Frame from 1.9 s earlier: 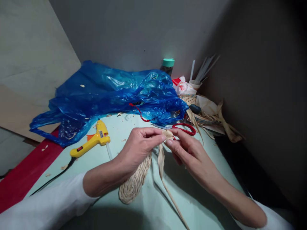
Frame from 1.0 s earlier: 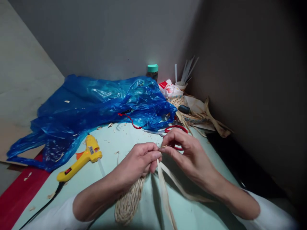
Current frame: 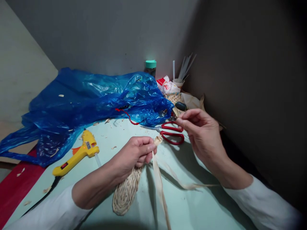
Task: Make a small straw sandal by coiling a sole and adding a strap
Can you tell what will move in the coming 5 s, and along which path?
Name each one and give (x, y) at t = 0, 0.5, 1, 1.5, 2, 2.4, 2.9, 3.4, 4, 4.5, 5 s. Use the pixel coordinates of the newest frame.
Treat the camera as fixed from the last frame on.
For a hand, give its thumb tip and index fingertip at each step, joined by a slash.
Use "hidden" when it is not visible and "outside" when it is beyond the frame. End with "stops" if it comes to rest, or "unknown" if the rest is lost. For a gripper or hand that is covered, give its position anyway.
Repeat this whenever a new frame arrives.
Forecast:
bunch of pale straw strips: (156, 169) (158, 172) (158, 174) (158, 177) (155, 173) (158, 169) (146, 166) (163, 170) (164, 169) (176, 172) (169, 164)
left hand: (161, 143)/(155, 153) (161, 144)/(156, 154) (161, 146)/(159, 157) (162, 148)/(161, 158) (163, 149)/(164, 158) (158, 139)/(161, 147) (156, 137)/(159, 141) (159, 141)/(163, 141) (159, 140)/(161, 142) (159, 140)/(157, 141) (154, 136)/(157, 136)
right hand: (177, 120)/(184, 120) (163, 149)/(154, 135) (162, 146)/(162, 148) (162, 143)/(163, 152) (159, 141)/(164, 148) (154, 144)/(150, 145) (155, 142)/(160, 152) (150, 154)/(151, 150) (152, 147)/(160, 150) (154, 149)/(162, 155) (155, 141)/(163, 148)

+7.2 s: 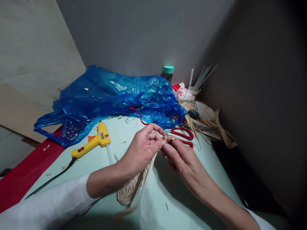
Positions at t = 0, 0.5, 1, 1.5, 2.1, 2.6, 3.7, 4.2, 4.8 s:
bunch of pale straw strips: (152, 163) (156, 166) (150, 166) (160, 169) (154, 163) (147, 162) (175, 172) (170, 169) (170, 173)
left hand: (168, 140)/(166, 137) (166, 143)/(168, 141) (165, 145)/(167, 142) (158, 145)/(172, 145) (171, 148)/(171, 146) (170, 146)/(167, 149) (169, 151)/(169, 158) (168, 154)/(166, 163) (167, 156)/(167, 165)
right hand: (164, 143)/(162, 153) (168, 140)/(171, 154) (167, 140)/(173, 150) (165, 143)/(175, 154) (169, 141)/(175, 152) (166, 145)/(163, 141) (170, 141)/(174, 147) (167, 145)/(174, 146) (165, 143)/(169, 149)

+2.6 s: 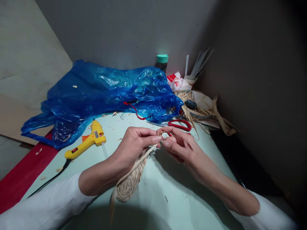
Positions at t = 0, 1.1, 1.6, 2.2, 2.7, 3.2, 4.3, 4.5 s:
bunch of pale straw strips: (143, 158) (172, 165) (167, 163) (167, 167) (145, 156) (150, 138) (173, 169) (174, 166)
left hand: (166, 139)/(163, 142) (166, 144)/(166, 152) (164, 147)/(163, 156) (164, 149)/(164, 159) (162, 138)/(163, 147) (140, 121)/(140, 129) (151, 144)/(156, 144) (152, 151)/(162, 141)
right hand: (162, 138)/(159, 135) (166, 133)/(171, 140) (163, 138)/(170, 139) (161, 136)/(165, 142) (156, 140)/(158, 153) (152, 118)/(151, 124) (155, 131)/(152, 138) (157, 129)/(153, 135)

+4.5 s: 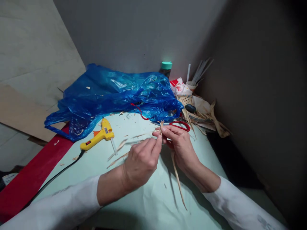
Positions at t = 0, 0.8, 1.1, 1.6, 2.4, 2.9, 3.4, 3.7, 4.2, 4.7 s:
bunch of pale straw strips: (173, 158) (158, 154) (153, 147) (148, 159) (147, 155) (151, 160) (167, 161) (155, 161) (157, 156) (140, 166)
left hand: (156, 146)/(164, 138) (156, 134)/(156, 145) (150, 131)/(153, 132) (156, 132)/(156, 137) (155, 133)/(150, 129) (152, 137)/(156, 140) (157, 147)/(163, 146) (160, 135)/(162, 133) (154, 137)/(155, 145) (153, 134)/(153, 139)
right hand: (160, 128)/(157, 133) (156, 133)/(155, 129) (156, 137)/(157, 141) (153, 139)/(154, 143) (152, 136)/(156, 138) (156, 132)/(163, 135) (161, 128)/(167, 131) (157, 131)/(160, 130) (155, 137)/(153, 128) (155, 147)/(151, 147)

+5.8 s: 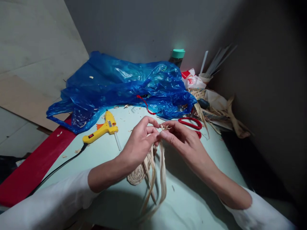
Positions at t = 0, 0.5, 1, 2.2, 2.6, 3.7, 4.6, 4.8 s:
bunch of pale straw strips: (162, 160) (167, 157) (161, 156) (116, 125) (120, 133) (172, 156) (173, 148) (151, 151)
red twist tie wire: (145, 103) (145, 103) (145, 103) (141, 96) (163, 98) (171, 119) (167, 123) (169, 123)
left hand: (165, 132)/(159, 129) (166, 135)/(163, 134) (164, 137)/(165, 145) (131, 105)/(129, 110) (134, 109)/(134, 113) (171, 130)/(179, 128) (165, 121)/(166, 124) (165, 122)/(166, 124)
right hand: (162, 131)/(162, 130) (168, 128)/(169, 131) (168, 129)/(167, 129) (138, 101)/(140, 98) (156, 94)/(154, 100) (180, 126)/(176, 129) (169, 129)/(171, 136) (168, 129)/(169, 136)

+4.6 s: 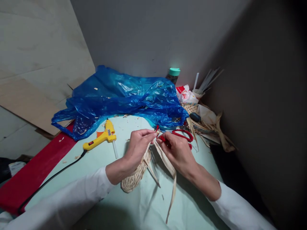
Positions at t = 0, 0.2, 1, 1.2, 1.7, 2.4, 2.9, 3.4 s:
bunch of pale straw strips: (164, 158) (145, 161) (145, 163) (146, 165) (146, 156) (141, 156) (139, 156) (140, 160)
red twist tie wire: (160, 135) (163, 135) (160, 135) (155, 127) (154, 124) (152, 127) (152, 128) (155, 131)
left hand: (159, 134)/(159, 136) (158, 135)/(159, 136) (157, 137)/(159, 140) (155, 138)/(159, 139) (153, 132)/(154, 138) (156, 130)/(153, 133) (155, 133)/(149, 133) (156, 137)/(152, 131)
right hand: (161, 141)/(163, 148) (161, 141)/(161, 147) (158, 143)/(157, 147) (155, 133)/(157, 138) (154, 129)/(157, 136) (155, 135)/(156, 131) (154, 137)/(152, 131) (155, 141)/(155, 144)

